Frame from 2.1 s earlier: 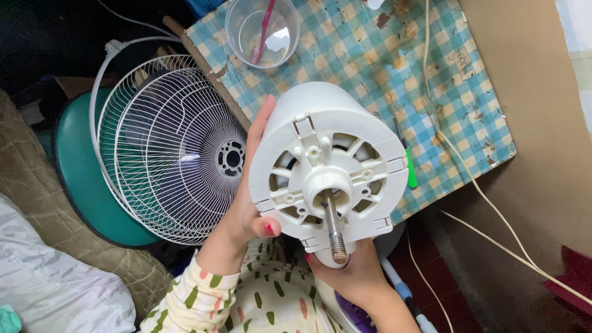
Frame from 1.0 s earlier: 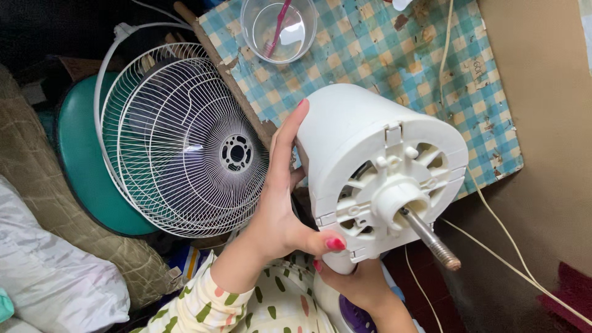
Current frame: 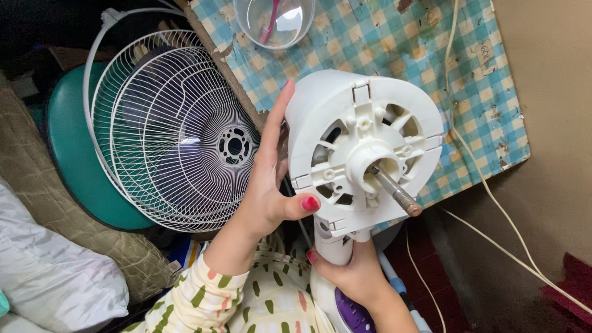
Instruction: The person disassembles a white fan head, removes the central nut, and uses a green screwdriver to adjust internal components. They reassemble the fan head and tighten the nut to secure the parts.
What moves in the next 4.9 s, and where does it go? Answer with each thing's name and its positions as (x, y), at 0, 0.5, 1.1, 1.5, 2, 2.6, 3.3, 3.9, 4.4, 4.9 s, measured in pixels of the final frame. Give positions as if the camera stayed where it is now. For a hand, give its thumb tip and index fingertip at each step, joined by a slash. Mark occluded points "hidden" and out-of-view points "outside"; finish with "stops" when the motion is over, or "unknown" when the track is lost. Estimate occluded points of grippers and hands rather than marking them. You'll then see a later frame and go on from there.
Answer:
white fan motor head with stand: (363, 157) (355, 157) (350, 159) (348, 158) (360, 164) (359, 172) (342, 177) (336, 174) stops
left hand: (312, 203)/(288, 88) (305, 200)/(286, 88) (300, 191)/(287, 93) (297, 180)/(289, 92) (316, 200)/(289, 101) (309, 206)/(287, 106) (309, 198)/(298, 131) (312, 189)/(313, 145) (328, 205)/(320, 147) (336, 205)/(317, 147)
right hand: (314, 258)/(330, 214) (310, 260)/(326, 217) (308, 260)/(322, 223) (309, 263)/(322, 230) (315, 267)/(332, 225) (314, 274)/(329, 237) (320, 269)/(329, 247) (320, 251)/(328, 223) (322, 245)/(329, 227) (323, 247)/(330, 229)

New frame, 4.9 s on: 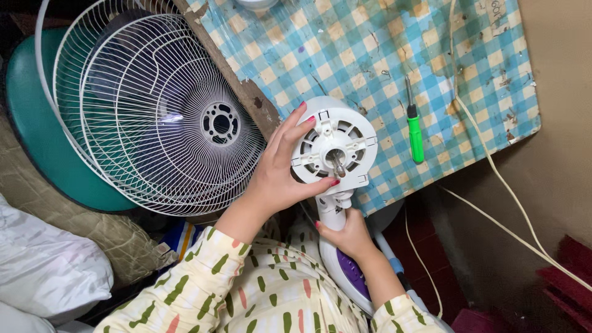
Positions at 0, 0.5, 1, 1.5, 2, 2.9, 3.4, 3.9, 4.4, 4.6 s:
white fan motor head with stand: (333, 153) (342, 148) (431, 79) hidden hidden outside outside outside outside outside
left hand: (332, 183)/(311, 122) (333, 203)/(262, 115) (418, 229)/(369, 144) unknown
right hand: (319, 225)/(326, 207) (318, 234)/(324, 210) (324, 232)/(336, 196) outside/(346, 217) outside unknown

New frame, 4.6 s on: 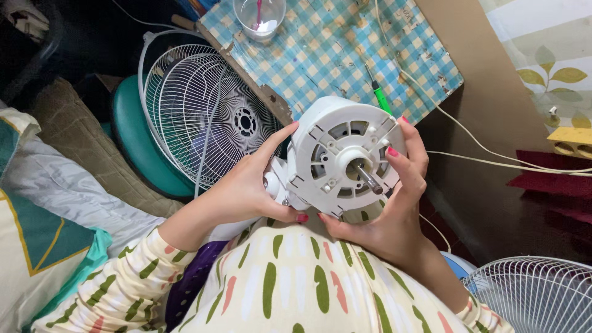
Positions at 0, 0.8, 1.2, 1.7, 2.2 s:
white fan motor head with stand: (345, 157) (344, 155) (337, 152) (330, 150) (331, 148)
left hand: (299, 218)/(298, 124) (298, 218)/(297, 123) (294, 213)/(292, 120) (291, 211)/(297, 123) (295, 207)/(288, 111)
right hand: (321, 211)/(392, 151) (321, 211)/(390, 144) (316, 210)/(375, 136) (308, 206)/(370, 131) (317, 217)/(386, 129)

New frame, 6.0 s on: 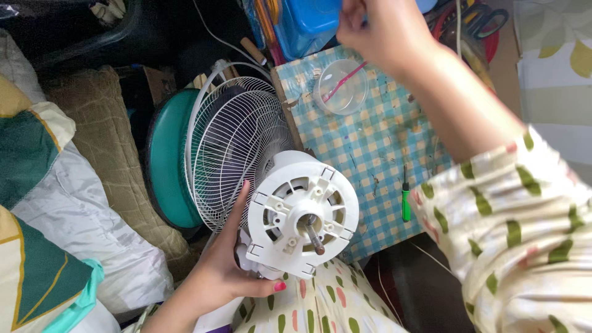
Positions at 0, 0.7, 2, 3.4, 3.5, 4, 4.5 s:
white fan motor head with stand: (302, 217) (399, 297) (424, 331) outside stops
left hand: (278, 287)/(243, 187) outside/(345, 240) outside/(378, 273) outside/(384, 278) stops
right hand: (354, 41)/(361, 37) outside outside outside outside outside outside

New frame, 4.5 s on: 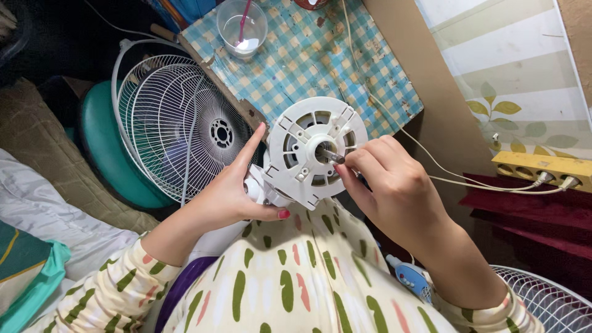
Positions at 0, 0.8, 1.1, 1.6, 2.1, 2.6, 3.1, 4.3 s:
left hand: (282, 216)/(262, 124) (283, 216)/(264, 124) (283, 216)/(265, 125) (284, 218)/(267, 125) (286, 218)/(269, 126) (287, 220)/(271, 127) stops
right hand: (340, 172)/(350, 168) (348, 176)/(350, 167) (343, 174)/(350, 166) (352, 178)/(351, 168) (352, 181)/(350, 170) (354, 183)/(357, 172) (351, 182)/(357, 174) (358, 175)/(361, 162)

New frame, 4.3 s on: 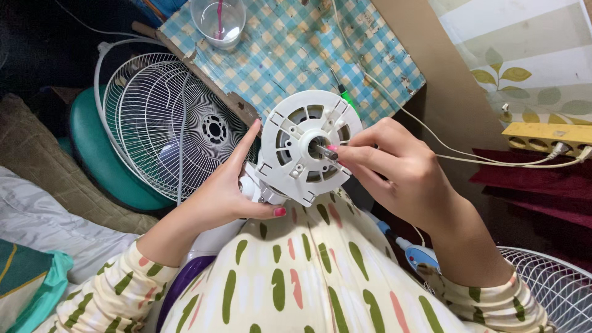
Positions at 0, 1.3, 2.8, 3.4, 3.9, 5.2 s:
white fan motor head with stand: (309, 144) (314, 119) (314, 125) (315, 123) (315, 124) (321, 131)
green-handled screwdriver: (347, 96) (368, 94) (440, 156) (438, 155) (426, 161) (426, 156)
small metal screw: hidden (342, 131) (335, 138) (337, 138) (336, 138) (340, 145)
left hand: (278, 213)/(259, 122) (289, 183)/(266, 96) (279, 194)/(262, 103) (280, 192)/(268, 108) (282, 193)/(269, 109) (284, 199)/(275, 112)
right hand: (344, 163)/(344, 150) (375, 98)/(378, 96) (482, 177)/(464, 144) (481, 175)/(461, 143) (460, 194)/(465, 148) (455, 187)/(489, 166)

